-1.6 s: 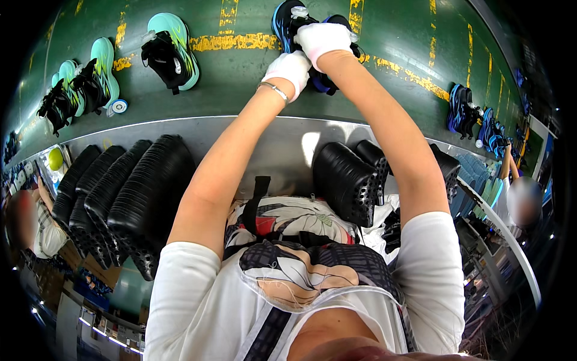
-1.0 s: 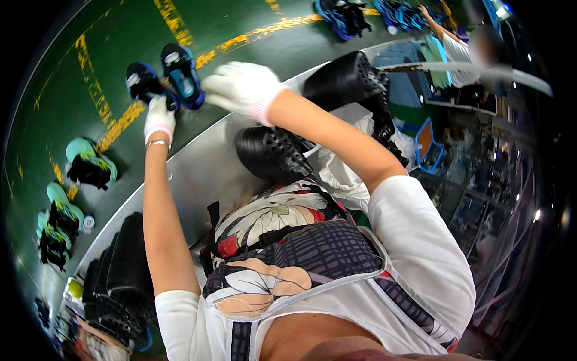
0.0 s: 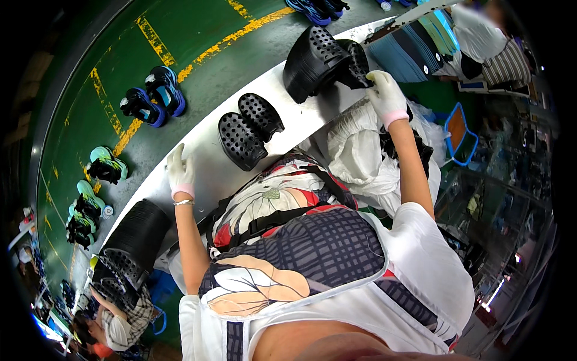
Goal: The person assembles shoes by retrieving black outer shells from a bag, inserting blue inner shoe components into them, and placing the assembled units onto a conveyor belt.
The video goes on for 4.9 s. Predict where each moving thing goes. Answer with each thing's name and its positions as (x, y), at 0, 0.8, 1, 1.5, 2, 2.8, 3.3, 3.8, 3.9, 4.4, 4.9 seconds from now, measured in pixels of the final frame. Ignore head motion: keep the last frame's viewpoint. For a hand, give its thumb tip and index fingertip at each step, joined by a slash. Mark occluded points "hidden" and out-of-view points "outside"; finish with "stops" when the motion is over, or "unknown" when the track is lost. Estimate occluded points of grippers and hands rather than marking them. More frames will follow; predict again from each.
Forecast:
black perforated shoe insert: (354, 63) (347, 61) (356, 62) (349, 33) (172, 137) (163, 121) (171, 91) (168, 95) (166, 94) (166, 97) hidden
left hand: (190, 155)/(182, 145) (197, 165)/(191, 156) (199, 161)/(193, 152) (185, 146)/(182, 137) (159, 138)/(174, 118) (157, 121)/(167, 117) (186, 101)/(185, 100) (193, 100)/(191, 99) (192, 101)/(190, 100) (189, 102)/(186, 100) (186, 100)/(186, 102)
right hand: (370, 90)/(369, 76) (365, 84)/(361, 72) (369, 88)/(367, 75) (362, 64)/(367, 47) (194, 151)/(189, 133) (172, 124)/(184, 115) (174, 89)/(190, 81) (170, 90)/(184, 80) (168, 89)/(182, 77) (162, 93)/(180, 84) (169, 99)/(173, 93)

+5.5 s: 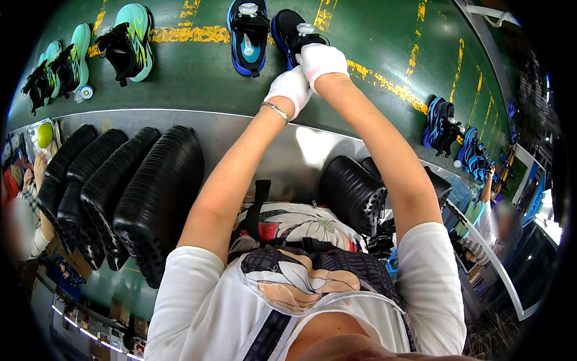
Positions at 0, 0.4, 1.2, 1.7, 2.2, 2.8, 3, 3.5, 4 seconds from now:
black and blue sneaker: (296, 38) (292, 34) (284, 40) (295, 48) (281, 42) (275, 40) (294, 52) stops
black and blue sneaker: (435, 122) (435, 122) (426, 113) (355, 71) (351, 72) (376, 92) stops
black and blue sneaker: (448, 129) (448, 129) (441, 115) (387, 70) (381, 70) (385, 83) stops
left hand: (314, 82)/(306, 77) (303, 77)/(298, 69) (301, 74)/(289, 63) (302, 67)/(280, 54) (291, 45)/(265, 15) (268, 44)/(248, 16) (295, 80)/(281, 46) (306, 144)/(302, 119) (315, 156)/(310, 134)
right hand: (298, 59)/(309, 60) (296, 58)/(299, 53) (434, 118)/(438, 119) (376, 75)/(381, 76) (368, 74)/(374, 76) (420, 160)/(423, 147) (449, 209)/(452, 203) (437, 209)/(445, 199) (449, 220)/(459, 212)

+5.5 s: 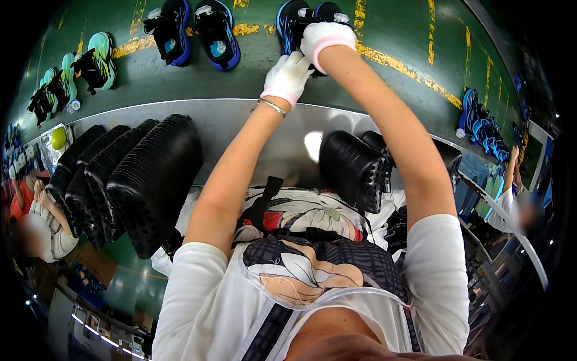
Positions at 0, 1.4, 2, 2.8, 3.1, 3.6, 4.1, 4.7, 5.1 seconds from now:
black and blue sneaker: (294, 31) (280, 31) stops
black and blue sneaker: (333, 23) (333, 23) (333, 23) (333, 23) (333, 23) (333, 23) (333, 23) (327, 34) (334, 32)
black perforated shoe insert: hidden hidden (448, 182) (391, 175) (356, 151) (337, 96) (349, 75) (353, 66) (349, 53)
left hand: (310, 71)/(307, 63) (289, 62)/(283, 45) (301, 111)/(301, 92) (392, 168)/(388, 137) (363, 154)/(359, 121) (331, 91)/(330, 85) (307, 67)/(307, 55) (340, 79)/(337, 71) (323, 76)/(325, 72)
right hand: (311, 42)/(318, 43) (393, 119)/(391, 111) (437, 201)/(444, 194) (402, 200)/(408, 193) (367, 184)/(373, 151) (350, 126)/(355, 122) (356, 101)/(357, 100) (370, 75)/(376, 77) (353, 67)/(359, 68)

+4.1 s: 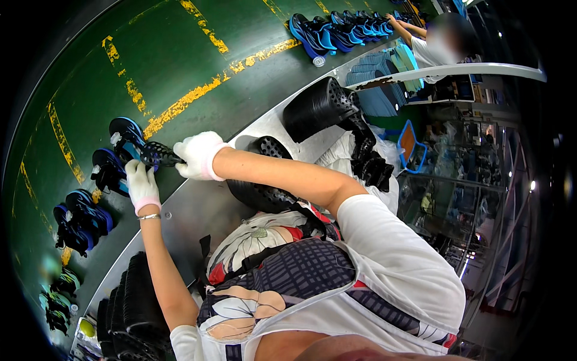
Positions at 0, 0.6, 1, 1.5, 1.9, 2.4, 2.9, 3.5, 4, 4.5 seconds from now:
black and blue sneaker: (129, 140) (131, 141) (127, 142) (131, 139) (129, 140) (127, 139) (130, 140) (132, 140) (123, 147) (145, 147)
black perforated shoe insert: (160, 155) (159, 143) (144, 144) hidden hidden hidden hidden hidden hidden hidden
left hand: (150, 168)/(143, 161) (171, 153)/(165, 150) (165, 161)/(164, 156) (149, 168)/(152, 156) (159, 162)/(154, 154) (161, 162)/(155, 157) (138, 153)/(121, 159) (139, 153)/(135, 163) (120, 150)/(115, 160) (131, 167)/(109, 170)
right hand: (180, 166)/(188, 157) (170, 138)/(182, 127) (150, 153)/(164, 139) (141, 158)/(138, 154) (138, 155)/(138, 153) (146, 154)/(145, 147) (152, 153)/(147, 141) (148, 153)/(146, 143) (171, 159)/(172, 151) (294, 155)/(291, 150)

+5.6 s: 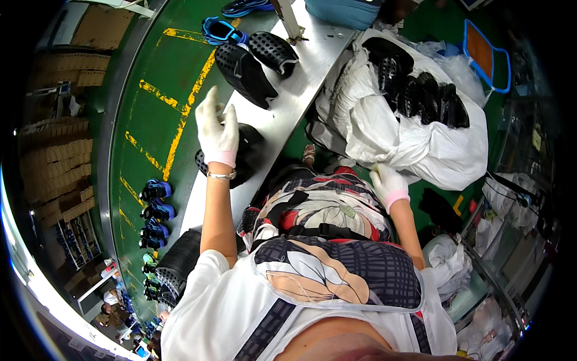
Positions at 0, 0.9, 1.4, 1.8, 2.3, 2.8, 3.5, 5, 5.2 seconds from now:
stack of black shoe inserts: (216, 168) (216, 168) (216, 168) (216, 168) (225, 161) (222, 142) (217, 138) stops
stack of black shoe inserts: (247, 143) (247, 143) (247, 143) (247, 143) (242, 132) (242, 115) (232, 114) stops
left hand: (231, 107)/(216, 88) (203, 31)/(202, 32) (197, 55)/(197, 54) (184, 137)/(184, 133) (215, 164)/(236, 160) (209, 152)/(231, 152) (329, 126)/(330, 126) (385, 36)/(375, 36) (393, 39)/(391, 40)
right hand: (373, 172)/(375, 171) (345, 183)/(349, 182) (339, 163)/(344, 162) (327, 120)/(331, 118) (263, 135)/(259, 121) (268, 126)/(266, 109) (399, 126)/(404, 122) (380, 76)/(404, 69) (380, 80)/(403, 73)

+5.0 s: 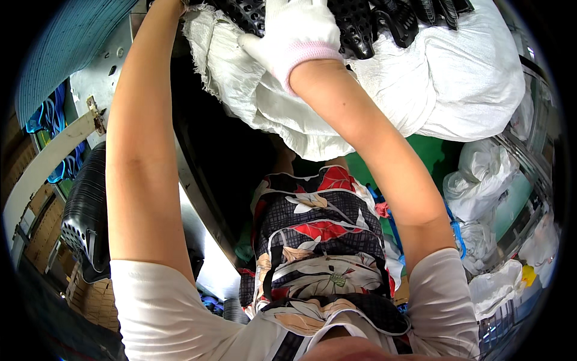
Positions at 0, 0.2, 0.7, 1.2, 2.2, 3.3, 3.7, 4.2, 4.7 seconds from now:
short stack of black shoe inserts: (248, 14) (247, 19) (242, 36) (392, 21) (365, 9) (365, 9) (365, 9) hidden hidden
thick stack of black shoe inserts: hidden hidden outside outside outside (203, 263) (209, 320) (205, 310) (208, 309)
left hand: outside outside outside outside outside (166, 245)/(174, 211) (196, 309)/(193, 284) (204, 304)/(198, 286) (205, 308)/(200, 299)
right hand: (249, 27)/outside (253, 39)/outside (252, 65)/(244, 18) (410, 3)/outside outside (270, 313)/(227, 318) (263, 356)/(204, 342) (219, 333)/(186, 321) (216, 322)/(193, 307)

